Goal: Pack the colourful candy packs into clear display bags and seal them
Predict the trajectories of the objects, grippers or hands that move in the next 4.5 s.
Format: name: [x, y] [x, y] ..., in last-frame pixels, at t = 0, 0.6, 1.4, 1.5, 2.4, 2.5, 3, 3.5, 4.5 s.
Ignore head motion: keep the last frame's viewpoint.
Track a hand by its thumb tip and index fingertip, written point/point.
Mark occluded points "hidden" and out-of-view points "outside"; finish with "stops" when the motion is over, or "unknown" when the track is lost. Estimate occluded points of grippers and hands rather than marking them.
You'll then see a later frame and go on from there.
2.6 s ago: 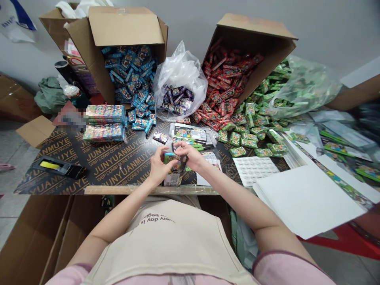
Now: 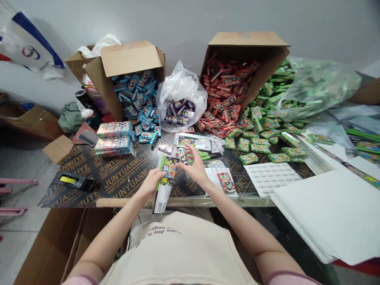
clear display bag with printed card: [165, 182] [169, 167] [172, 178] [172, 178] [173, 182] [174, 182] [163, 167] [146, 180] [142, 181]
blue candy pack: hidden hidden hidden hidden hidden hidden [155, 133] [151, 138] [166, 172]
left hand: [169, 173]/[171, 173] [165, 167]/[165, 168] [167, 161]/[170, 160] [167, 164]/[171, 160] [172, 171]/[170, 175] [170, 170]/[168, 175] [154, 159]/[158, 154] [133, 175]/[127, 165] [166, 172]/[160, 161]
right hand: [174, 164]/[179, 150] [172, 183]/[171, 175] [183, 158]/[177, 162] [183, 160]/[180, 160] [182, 169]/[180, 169] [182, 172]/[180, 171] [169, 179]/[173, 161] [151, 146]/[154, 128] [166, 183]/[169, 163]

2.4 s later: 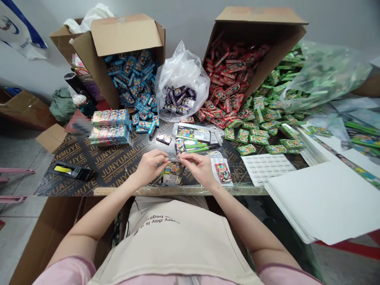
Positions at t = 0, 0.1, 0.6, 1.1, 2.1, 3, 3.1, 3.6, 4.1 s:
clear display bag with printed card: [172, 172] [172, 172] [162, 157] [144, 169] [140, 171] [142, 170] [142, 170] [142, 173] [144, 174]
blue candy pack: hidden hidden [154, 121] [149, 127] [164, 162] [166, 166] [165, 167] [163, 168] [163, 171]
left hand: [171, 161]/[169, 165] [169, 160]/[166, 165] [152, 149]/[157, 144] [131, 165]/[124, 155] [165, 162]/[159, 151] [155, 179]/[155, 154] [154, 178]/[154, 153] [155, 180]/[161, 161] [156, 182]/[163, 157]
right hand: [181, 159]/[179, 159] [181, 162]/[179, 161] [168, 169]/[172, 151] [149, 135]/[152, 117] [164, 173]/[167, 153] [171, 176]/[169, 157] [171, 178]/[169, 158] [168, 179]/[168, 158] [170, 181]/[163, 161]

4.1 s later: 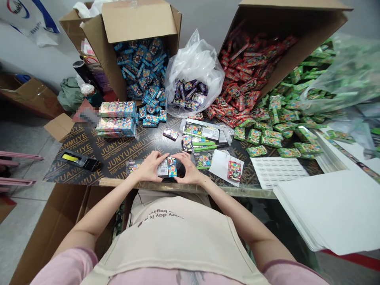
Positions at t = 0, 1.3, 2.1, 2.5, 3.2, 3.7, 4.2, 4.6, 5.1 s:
clear display bag with printed card: [150, 168] [143, 161] [155, 159] [158, 164] [159, 163] [155, 164] [158, 163] [165, 162] [161, 163]
purple candy pack: [187, 142] [179, 157] hidden hidden hidden hidden hidden hidden hidden
red candy pack: hidden hidden hidden hidden [252, 128] [190, 153] [188, 155] [183, 161] hidden
left hand: [161, 177]/[170, 153] [157, 166]/[158, 142] [171, 165]/[171, 139] [174, 168]/[172, 146] [174, 168]/[174, 149] [186, 155]/[184, 155] [169, 172]/[170, 150] [167, 171]/[167, 144] [168, 169]/[171, 148]
right hand: [175, 177]/[170, 156] [179, 164]/[182, 146] [176, 168]/[181, 148] [227, 126]/[244, 113] [246, 125]/[249, 125] [195, 144]/[186, 139] [184, 165]/[187, 146] [180, 173]/[186, 145] [230, 134]/[249, 127]

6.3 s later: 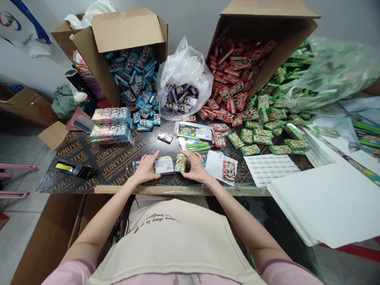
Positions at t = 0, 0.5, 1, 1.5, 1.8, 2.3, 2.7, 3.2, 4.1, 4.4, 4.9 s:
clear display bag with printed card: [154, 166] [168, 159] [172, 165] [173, 166] [174, 167] [176, 168] [180, 168] [180, 167] [175, 168] [170, 163] [151, 166]
left hand: [159, 176]/[160, 151] [169, 155]/[164, 145] [163, 145]/[165, 148] [172, 147]/[169, 147] [174, 149]/[171, 149] [173, 152]/[171, 154] [175, 153]/[178, 155] [174, 152]/[177, 154] [176, 151]/[172, 153] [160, 150]/[161, 147] [157, 176]/[163, 166]
right hand: [183, 171]/[180, 152] [184, 144]/[189, 133] [183, 145]/[185, 138] [182, 146]/[183, 144] [182, 149]/[181, 148] [181, 150]/[180, 152] [226, 151]/[224, 149] [223, 156]/[224, 157] [173, 150]/[176, 149] [208, 142]/[208, 140] [222, 157]/[223, 157]

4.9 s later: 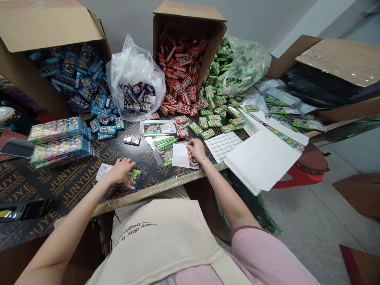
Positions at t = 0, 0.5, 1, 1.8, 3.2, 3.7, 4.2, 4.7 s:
clear display bag with printed card: [120, 176] [139, 169] [137, 171] [134, 173] [56, 147] stops
clear display bag with printed card: [160, 128] [160, 128] [160, 128] [160, 128] [159, 129] [142, 141] [124, 174] [130, 177]
left hand: [130, 184]/[134, 170] [133, 159]/[133, 151] [132, 156]/[132, 154] [130, 161]/[129, 161] [78, 152]/[74, 140] [126, 156]/[116, 140] [123, 165]/[137, 160] [130, 169]/[136, 166]
right hand: [187, 147]/[188, 146] [191, 144]/[190, 144] [138, 151]/[144, 143] [127, 155]/[135, 153] [153, 137]/[154, 125] [138, 135]/[136, 136] [124, 152]/[131, 147] [128, 161]/[127, 147]

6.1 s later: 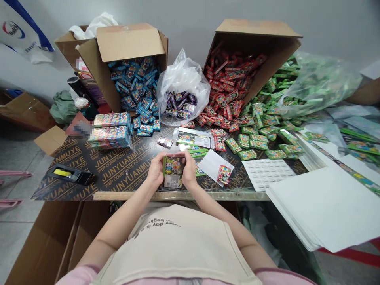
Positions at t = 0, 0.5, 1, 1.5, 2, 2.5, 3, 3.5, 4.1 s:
clear display bag with printed card: [173, 171] [173, 173] [174, 175] [165, 172] [146, 170] [144, 172] [144, 172] [144, 172] [148, 170]
blue candy pack: hidden [145, 132] [145, 132] [145, 132] [145, 129] [153, 152] [166, 165] [171, 165] [172, 168]
left hand: [167, 152]/[171, 153] [172, 161]/[170, 158] [172, 167]/[173, 169] [157, 159]/[160, 154] [129, 170]/[125, 163] [152, 150]/[153, 155] [165, 161]/[168, 161] [166, 169]/[161, 157] [158, 179]/[157, 153]
right hand: [186, 151]/[177, 156] [182, 159]/[181, 157] [185, 169]/[181, 165] [165, 157]/[158, 153] [149, 131]/[149, 124] [157, 166]/[158, 146] [167, 179]/[171, 146] [172, 174]/[173, 153] [174, 177]/[171, 157]

